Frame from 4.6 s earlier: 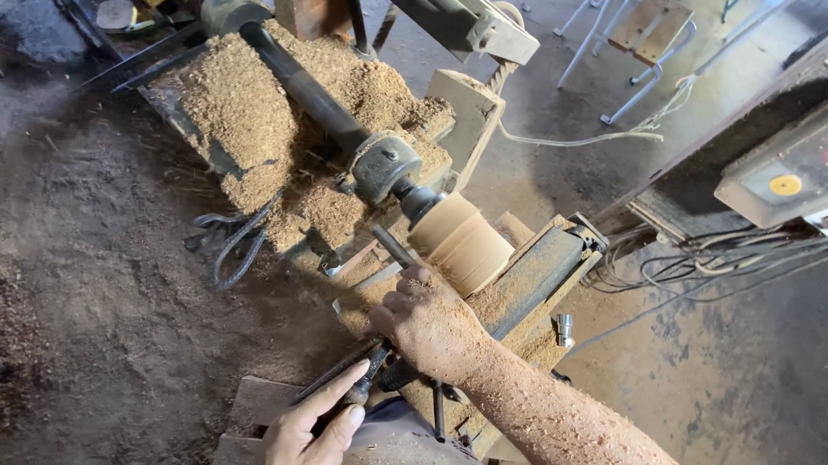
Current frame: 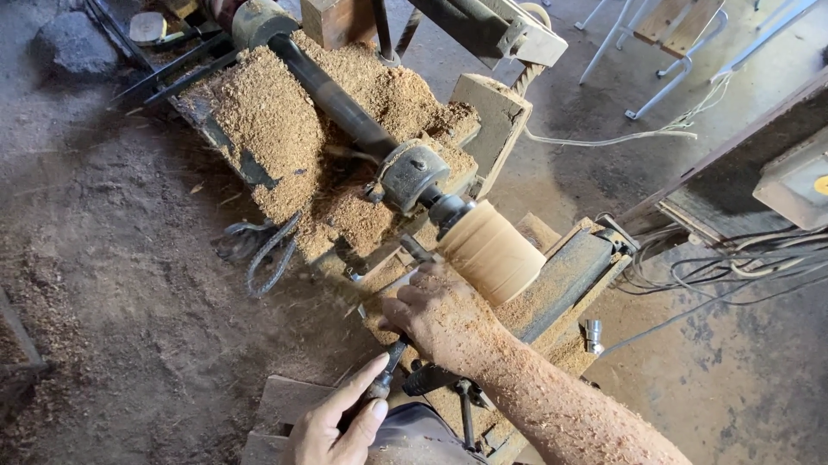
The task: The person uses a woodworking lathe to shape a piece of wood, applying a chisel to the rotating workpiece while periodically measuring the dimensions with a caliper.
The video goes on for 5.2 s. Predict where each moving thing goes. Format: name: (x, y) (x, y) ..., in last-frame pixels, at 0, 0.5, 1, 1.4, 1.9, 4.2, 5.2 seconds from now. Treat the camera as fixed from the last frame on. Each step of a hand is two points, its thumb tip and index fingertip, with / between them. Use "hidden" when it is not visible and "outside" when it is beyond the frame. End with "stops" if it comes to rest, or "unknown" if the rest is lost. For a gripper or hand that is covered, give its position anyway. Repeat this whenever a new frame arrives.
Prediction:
narrow turning chisel with dark round handle: (392, 358) (388, 361) (387, 358) (389, 358) (385, 356) (380, 344) (378, 347)
left hand: (376, 403)/(381, 354) (365, 406)/(376, 356) (365, 405)/(376, 358) (374, 405)/(379, 358) (371, 401)/(380, 350) (364, 393)/(372, 344) (356, 394)/(371, 346)
right hand: (440, 268)/(433, 273) (377, 330)/(398, 320) (377, 320)/(392, 314) (371, 323)/(388, 316) (357, 317)/(390, 318) (367, 303)/(377, 300) (367, 317)/(386, 308)

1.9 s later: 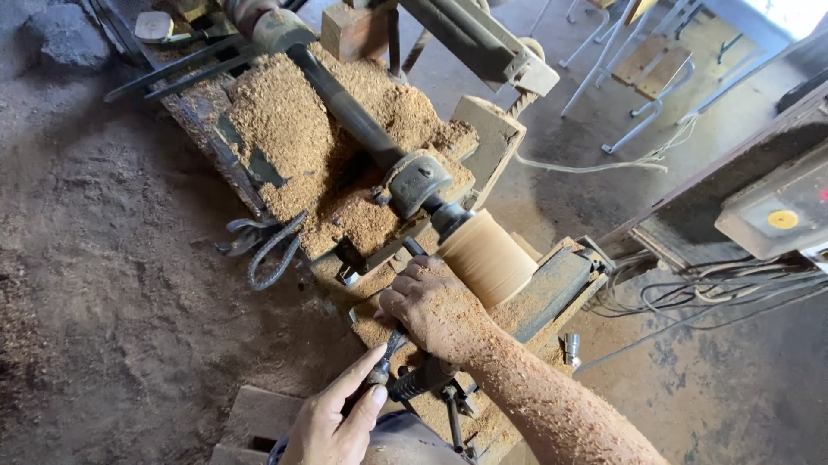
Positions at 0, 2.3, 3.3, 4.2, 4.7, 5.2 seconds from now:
left hand: (376, 391)/(384, 345) (370, 383)/(377, 338) (364, 382)/(378, 339) (369, 380)/(377, 335) (357, 381)/(372, 340) (349, 379)/(368, 342)
right hand: (369, 309)/(399, 311) (376, 298)/(385, 296) (374, 312)/(392, 305) (365, 304)/(389, 299) (370, 311)/(387, 305) (385, 305)/(387, 306)

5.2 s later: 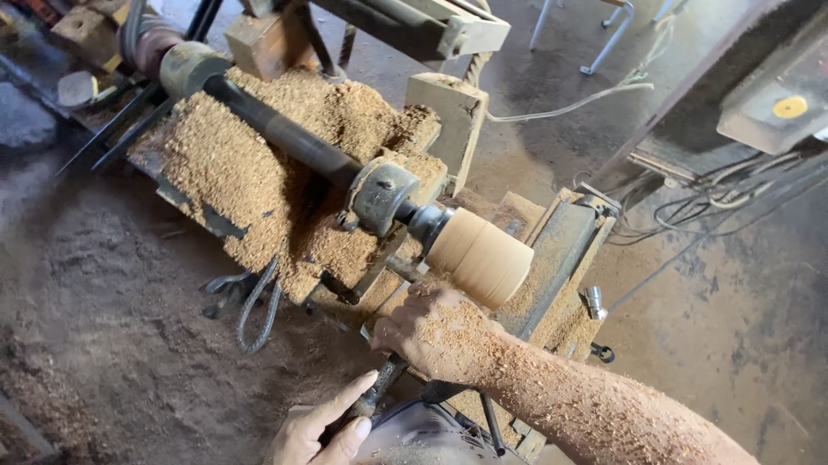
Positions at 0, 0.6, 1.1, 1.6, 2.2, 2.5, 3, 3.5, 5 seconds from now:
narrow turning chisel with dark round handle: (389, 371) (386, 371) (384, 371) (388, 402) (374, 404) (388, 400) (402, 393) (406, 397) (406, 384)
left hand: (362, 421)/(373, 374) (356, 412)/(366, 372) (350, 410)/(365, 372) (355, 440)/(369, 395) outside/(350, 432) outside/(356, 437) outside/(369, 425) (386, 445)/(397, 393) (378, 431)/(397, 381)
right hand: (377, 336)/(379, 336) (391, 332)/(408, 338) (411, 328)/(420, 338) (403, 428)/(395, 369) (493, 265)/(492, 238) (515, 257)/(511, 229) (506, 315)/(502, 292) (404, 379)/(400, 369) (396, 368)/(430, 360)

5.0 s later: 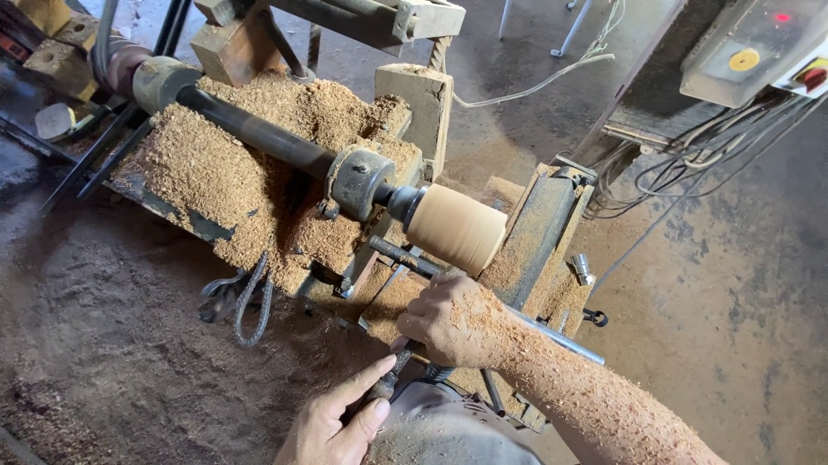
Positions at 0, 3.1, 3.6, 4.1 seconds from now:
left hand: (378, 408)/(393, 360) (395, 408)/(386, 363) stops
right hand: (387, 344)/(420, 333) (392, 341)/(405, 345) (396, 290)/(419, 297) (427, 283)/(421, 297)

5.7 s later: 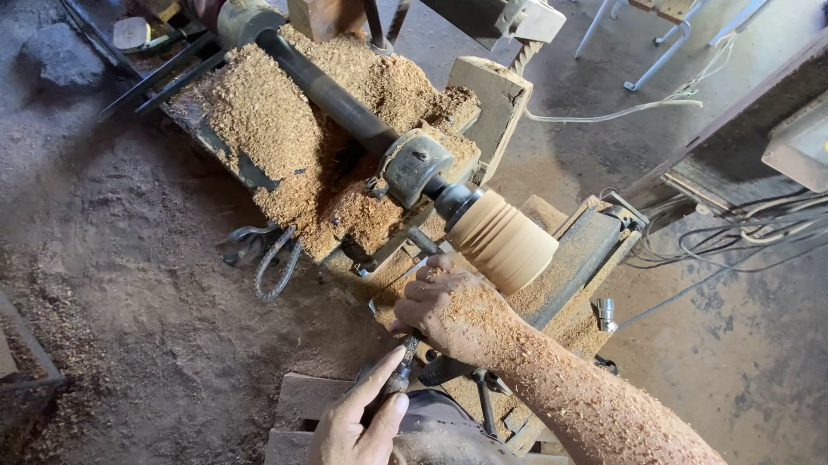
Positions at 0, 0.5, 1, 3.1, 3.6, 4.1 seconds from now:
narrow turning chisel with dark round handle: (406, 353) (410, 349) (351, 360) hidden hidden (389, 377)
left hand: (398, 399)/(402, 350) (400, 394)/(404, 345) (333, 405)/(332, 374) unknown
right hand: (385, 317)/(416, 312) (432, 283)/(423, 270) (410, 431)/(413, 411) unknown

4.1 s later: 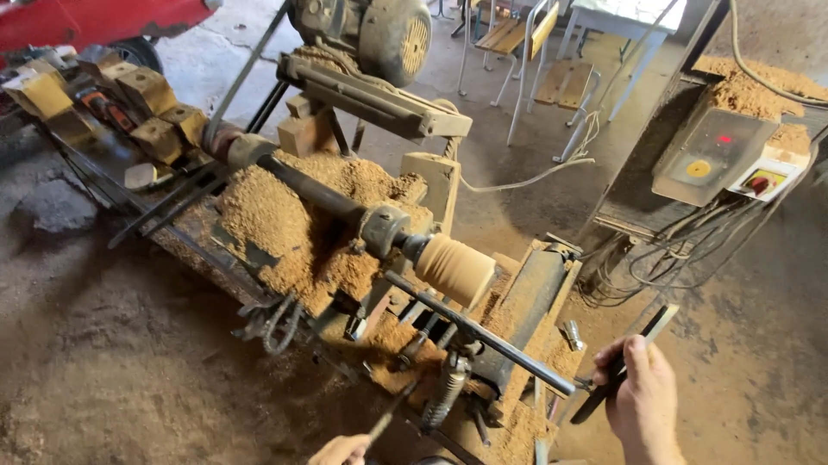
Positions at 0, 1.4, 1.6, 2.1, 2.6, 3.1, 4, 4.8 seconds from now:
wide flat dark steel chisel: (625, 364) (393, 385) (392, 374) (397, 361) (402, 369) (403, 369) (396, 366) (391, 363)
left hand: (358, 459)/(375, 443) (398, 408)/(395, 365) (399, 392)/(389, 358) (402, 380)/(402, 345) (406, 389)/(403, 353) (408, 386)/(404, 351) (401, 381)/(397, 347) (397, 376)/(394, 349)
right hand: (635, 335)/(610, 355) (412, 354)/(379, 335) (395, 359)/(384, 332) (390, 335)/(385, 331) (397, 341)/(396, 335) (402, 344)/(395, 339) (401, 342)/(381, 332) (407, 341)/(375, 323)

